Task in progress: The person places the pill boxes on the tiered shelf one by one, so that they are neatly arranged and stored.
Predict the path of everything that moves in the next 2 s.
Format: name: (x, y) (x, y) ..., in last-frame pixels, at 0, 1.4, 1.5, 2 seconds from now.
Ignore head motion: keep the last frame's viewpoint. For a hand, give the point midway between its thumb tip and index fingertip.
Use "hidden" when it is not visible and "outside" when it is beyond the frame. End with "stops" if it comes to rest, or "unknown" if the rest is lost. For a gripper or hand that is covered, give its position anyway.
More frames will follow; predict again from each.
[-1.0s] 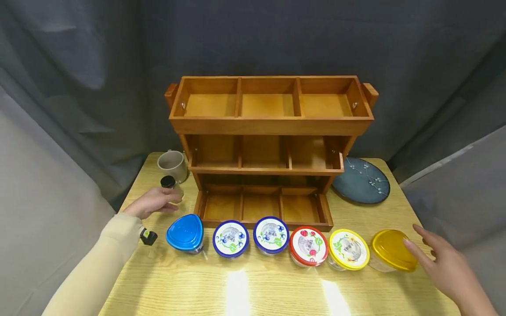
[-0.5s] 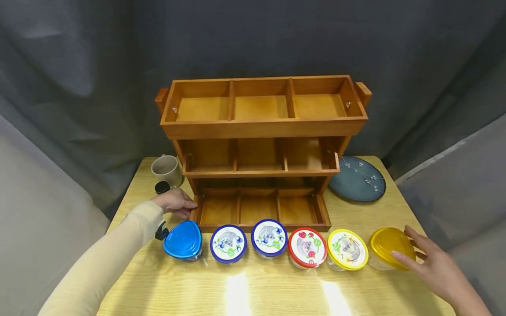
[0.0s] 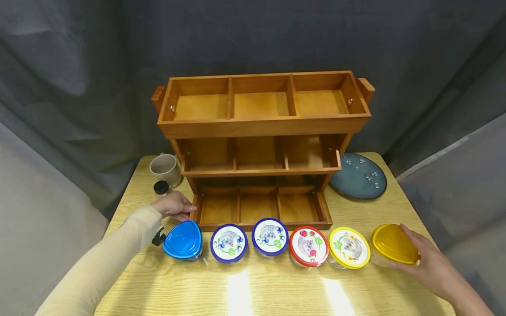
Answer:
cup with translucent yellow triangular lid: (393, 246) (399, 210) (400, 200) (374, 129)
right hand: (397, 240) (408, 205) (409, 196) (387, 129)

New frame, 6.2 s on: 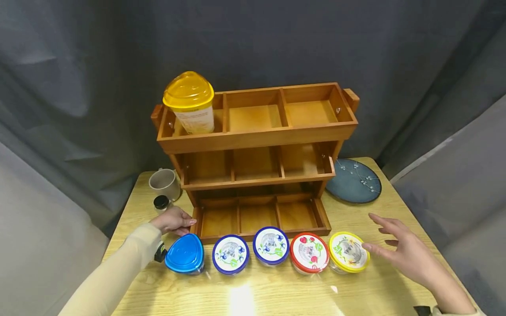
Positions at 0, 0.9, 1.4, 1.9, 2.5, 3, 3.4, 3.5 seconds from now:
round tub with yellow-rimmed white lid: (348, 253) (347, 252) (347, 252) (354, 249) (388, 220) (410, 169) (399, 112) (388, 98)
right hand: (370, 227) (352, 248) (350, 248) (357, 244) (393, 215) (417, 166) (405, 112) (394, 99)

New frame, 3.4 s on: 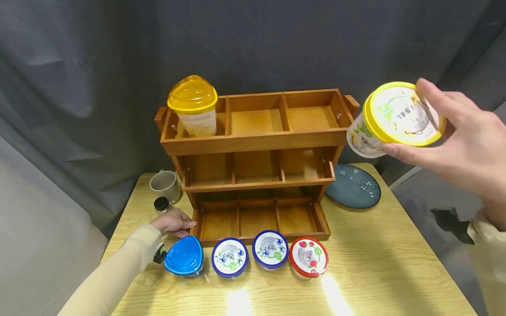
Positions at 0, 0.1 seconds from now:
round tub with yellow-rimmed white lid: (398, 118) (387, 105)
right hand: (404, 119) (393, 105)

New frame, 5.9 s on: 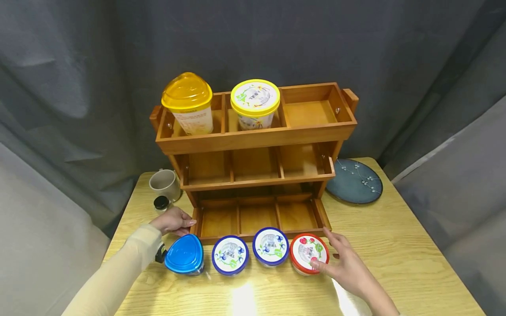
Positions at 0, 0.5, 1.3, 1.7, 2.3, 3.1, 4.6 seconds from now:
round tub with red-rimmed strawberry lid: (309, 254) (309, 254) (310, 254) (312, 254) (331, 243) (386, 198) (331, 79)
right hand: (322, 241) (317, 250) (316, 250) (318, 249) (338, 237) (397, 197) (345, 71)

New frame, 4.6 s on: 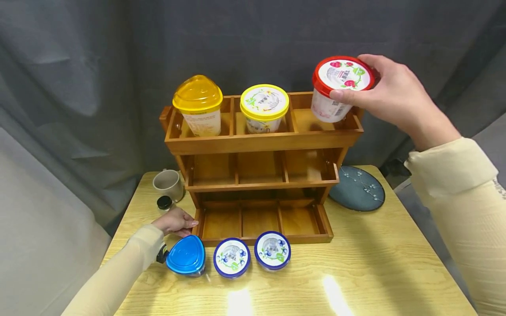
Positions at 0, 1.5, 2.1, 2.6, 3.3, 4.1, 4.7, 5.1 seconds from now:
round tub with red-rimmed strawberry lid: (341, 86) (327, 105) stops
right hand: (354, 79) (339, 96) (355, 87) (374, 117) (341, 206) (300, 253) (289, 250) (283, 248)

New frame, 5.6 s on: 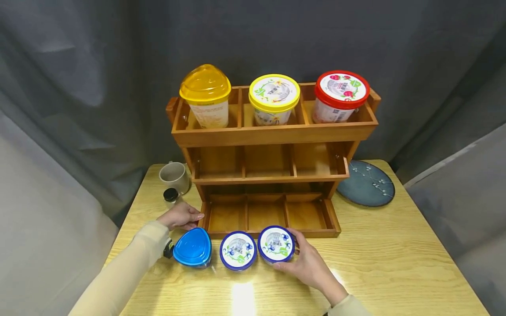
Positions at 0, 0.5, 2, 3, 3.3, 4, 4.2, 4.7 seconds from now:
round tub with blue-rimmed blueberry lid: (277, 246) (283, 245) (236, 204) (225, 209) stops
right hand: (287, 243) (294, 242) (249, 201) (236, 204) (236, 206) (244, 203) (249, 203) (259, 214)

